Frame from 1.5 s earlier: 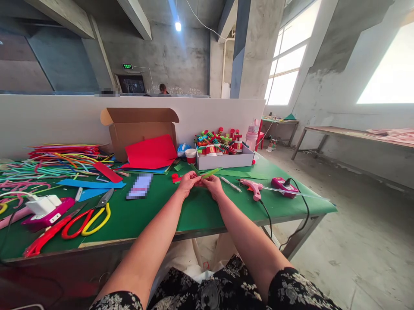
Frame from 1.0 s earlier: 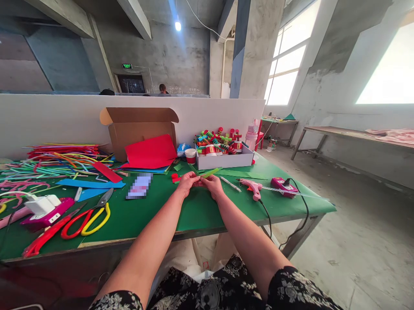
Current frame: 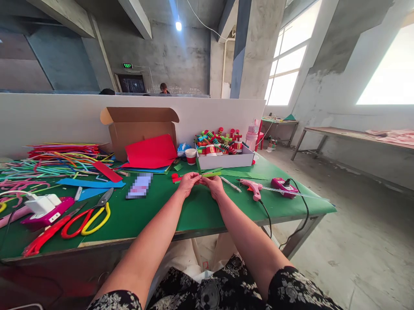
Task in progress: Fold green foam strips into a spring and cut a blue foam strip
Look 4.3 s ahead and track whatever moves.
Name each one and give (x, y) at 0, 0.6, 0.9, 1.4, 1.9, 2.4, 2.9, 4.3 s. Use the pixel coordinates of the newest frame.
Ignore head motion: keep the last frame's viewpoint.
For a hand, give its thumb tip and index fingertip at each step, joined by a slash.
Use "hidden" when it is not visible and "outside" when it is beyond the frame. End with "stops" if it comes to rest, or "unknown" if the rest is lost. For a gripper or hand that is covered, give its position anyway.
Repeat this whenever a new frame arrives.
right hand: (199, 176)/(203, 176) (199, 176)/(203, 175) (199, 176)/(204, 176) (211, 169)/(213, 172) (201, 174)/(205, 175) (202, 174)/(204, 176) (201, 174)/(203, 175) (198, 176)/(204, 179)

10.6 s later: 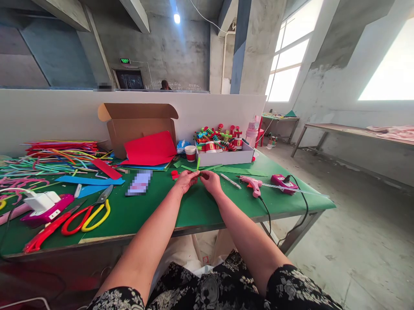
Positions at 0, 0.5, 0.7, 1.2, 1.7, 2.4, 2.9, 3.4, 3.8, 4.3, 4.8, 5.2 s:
right hand: (200, 177)/(197, 172) (202, 175)/(199, 169) (204, 172)/(203, 166) (199, 169)/(198, 173) (200, 171)/(201, 171) (200, 174)/(202, 174) stops

